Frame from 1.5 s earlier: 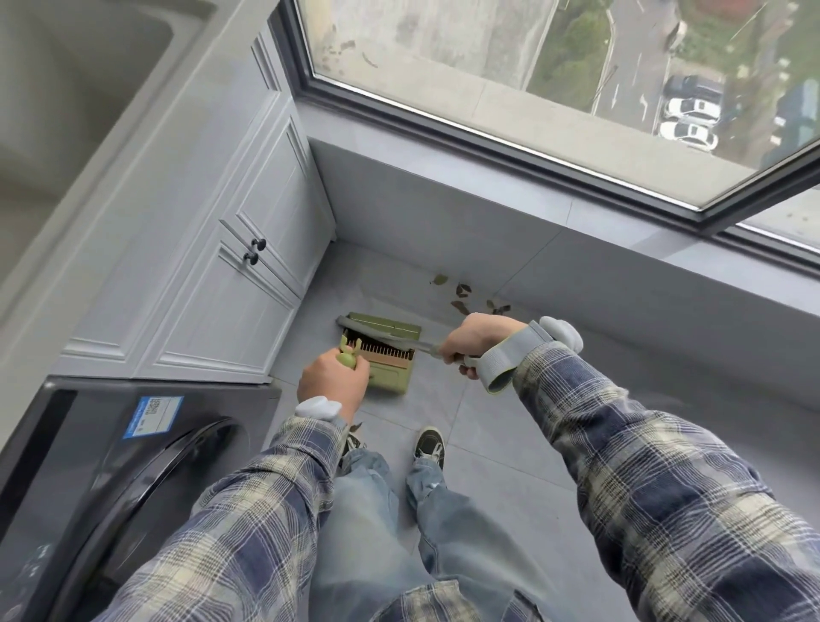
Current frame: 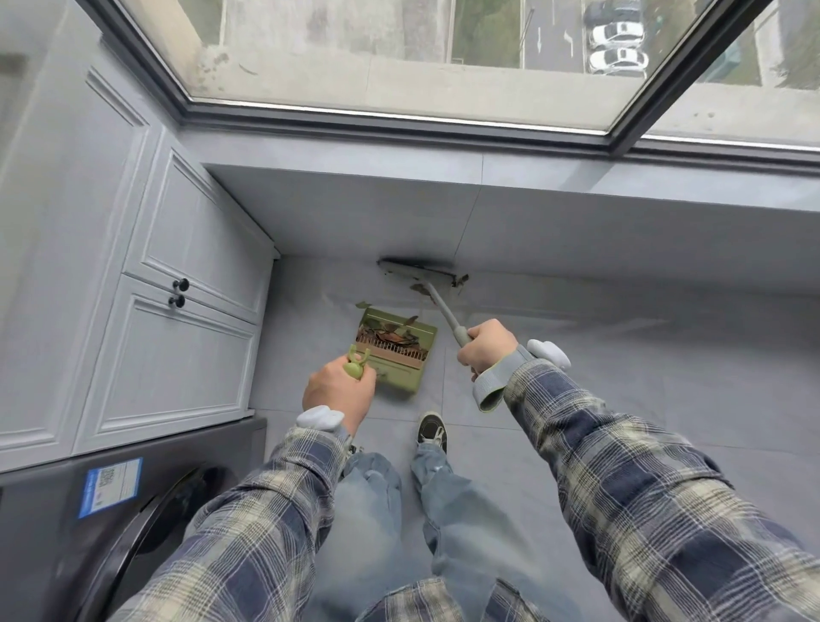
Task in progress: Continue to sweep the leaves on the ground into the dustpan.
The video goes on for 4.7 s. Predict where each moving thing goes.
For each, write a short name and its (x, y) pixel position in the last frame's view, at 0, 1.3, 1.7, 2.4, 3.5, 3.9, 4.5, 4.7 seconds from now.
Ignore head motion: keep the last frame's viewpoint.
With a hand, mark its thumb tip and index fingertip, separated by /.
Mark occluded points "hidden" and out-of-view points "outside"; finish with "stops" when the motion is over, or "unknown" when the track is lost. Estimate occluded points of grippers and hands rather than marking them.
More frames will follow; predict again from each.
green long-handled dustpan: (392, 350) (392, 368) (372, 378) (359, 376) (356, 359) (353, 355) (363, 373) (368, 386)
grey broom: (433, 294) (455, 302) (436, 305) (392, 307) (365, 319) (358, 300) (377, 351) (387, 372)
pile of dry leaves: (400, 333) (402, 336) (392, 331) (373, 326) (347, 342) (353, 338) (361, 355) (362, 369)
left hand: (364, 366)/(357, 387) (354, 373)/(350, 395) (336, 387)/(331, 410) (325, 392)/(318, 413) (325, 366)/(319, 389) (320, 366)/(315, 387) (323, 378)/(318, 398) (327, 396)/(323, 424)
right hand: (465, 351)/(463, 348) (470, 346)/(472, 344) (452, 352)/(454, 354) (413, 351)/(414, 353) (415, 305)/(416, 304) (407, 309)/(406, 305) (434, 379)/(436, 378) (460, 394)/(456, 395)

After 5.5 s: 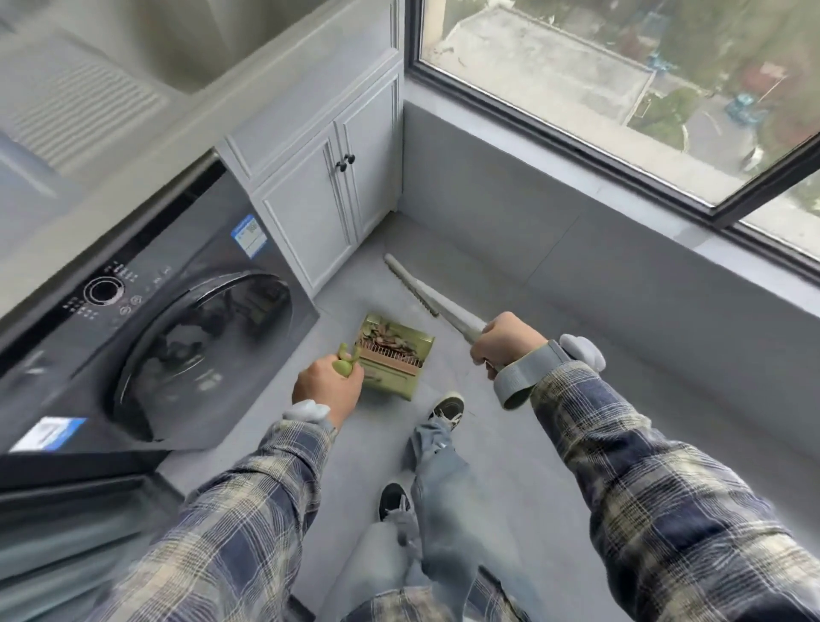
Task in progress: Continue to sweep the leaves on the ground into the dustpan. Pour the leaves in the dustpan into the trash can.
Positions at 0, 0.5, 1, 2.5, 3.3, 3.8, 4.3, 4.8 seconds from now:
green long-handled dustpan: (391, 358) (359, 409) (358, 402) (541, 420) outside outside outside outside
grey broom: (436, 298) (402, 355) (385, 383) (667, 407) outside outside hidden hidden
pile of dry leaves: (392, 342) (356, 393) (360, 390) (568, 416) outside outside outside outside
left hand: (356, 360)/(345, 381) (324, 418)/(319, 440) (328, 407)/(322, 425) (519, 380)/(506, 399) outside outside outside unknown
right hand: (482, 360)/(481, 358) (438, 392)/(439, 390) (439, 409)/(441, 408) (698, 485)/(711, 481) outside outside unknown

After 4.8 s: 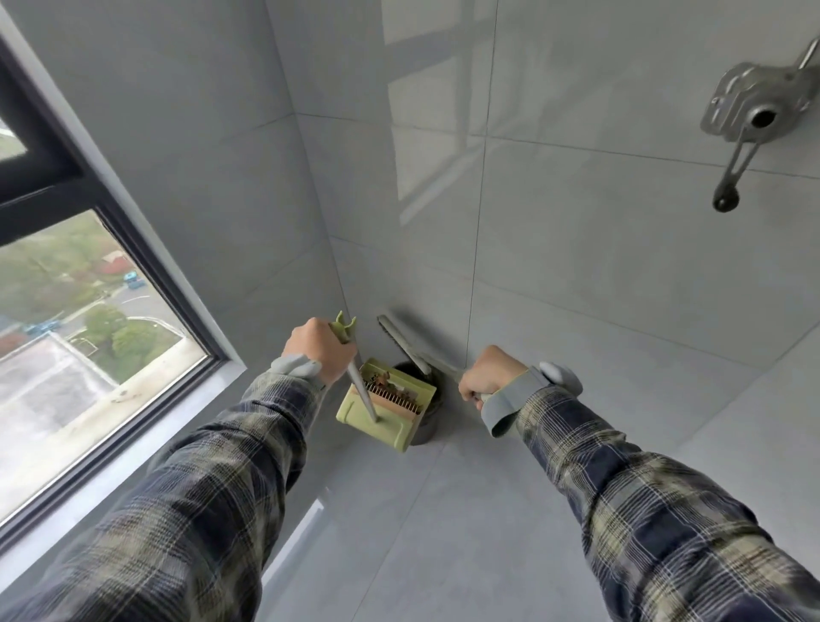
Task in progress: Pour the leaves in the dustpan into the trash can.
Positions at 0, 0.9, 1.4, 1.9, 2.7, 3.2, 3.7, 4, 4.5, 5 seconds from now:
green long-handled dustpan: (384, 405) (420, 364) (434, 349) (438, 343) (441, 340) (444, 337) (451, 345) (454, 336) (456, 336) (465, 321)
grey broom: (423, 355) (450, 342) (484, 345) (495, 343) (502, 348) (507, 350) (517, 353) (516, 348) (518, 353) (520, 354)
pile of dry leaves: (393, 389) (426, 352) (457, 358) (462, 348) (471, 357) (478, 358) (417, 393) stops
left hand: (348, 341)/(339, 353) (405, 340)/(399, 344) (442, 362)/(434, 365) (461, 375)/(452, 368) (462, 376)/(455, 371) (464, 379)/(464, 378) (470, 388)/(469, 386) (468, 371)/(467, 371) (469, 369)/(470, 371) (475, 343)/(474, 343)
right hand: (476, 395)/(475, 388) (484, 371)/(487, 369) (518, 379)/(525, 381) (527, 379)/(530, 379) (534, 386)/(535, 388) (539, 387)/(541, 386) (545, 387)/(546, 390) (547, 384)/(549, 387) (545, 385)/(548, 387) (542, 376)/(544, 374)

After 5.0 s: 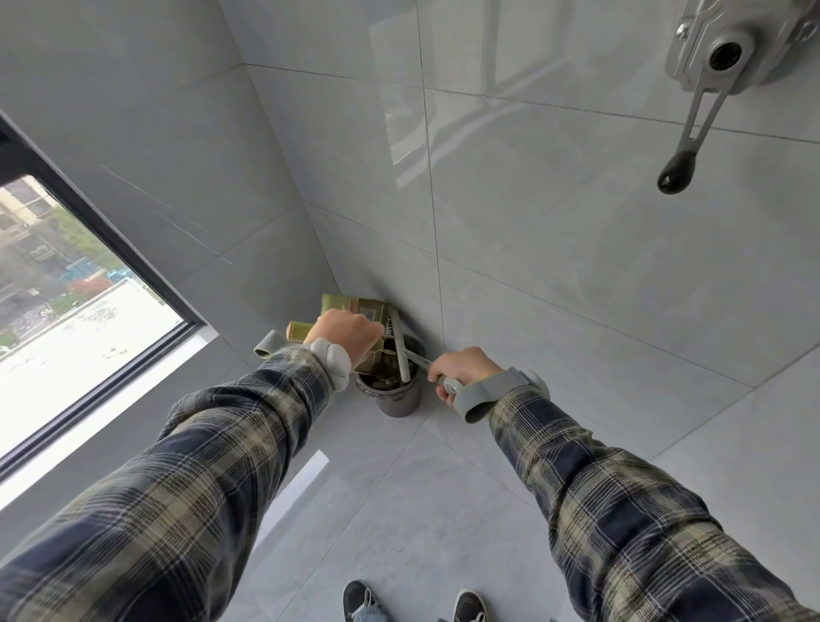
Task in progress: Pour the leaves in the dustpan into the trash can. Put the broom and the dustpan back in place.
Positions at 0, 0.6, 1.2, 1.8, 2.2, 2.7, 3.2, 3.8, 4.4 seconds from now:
green long-handled dustpan: (357, 314) (335, 341) (274, 410) (186, 571) (240, 565) (344, 478) (387, 398) (419, 371) (429, 365)
grey broom: (413, 357) (403, 341) (353, 364) (246, 508) (332, 516) (418, 454) (436, 400) (428, 370) (429, 365)
left hand: (366, 340)/(365, 340) (337, 309)/(325, 309) (268, 320)/(261, 319) (195, 406)/(200, 390) (281, 405)/(266, 390) (379, 375)/(371, 356) (421, 337)/(423, 324) (441, 325)/(448, 325) (453, 317)/(460, 322)
right hand: (436, 383)/(436, 382) (425, 355)/(428, 354) (370, 336)/(357, 343) (265, 410)/(263, 413) (358, 419)/(356, 426) (456, 384)/(442, 391) (461, 370)/(465, 357) (444, 339)/(453, 348) (440, 340)/(452, 345)

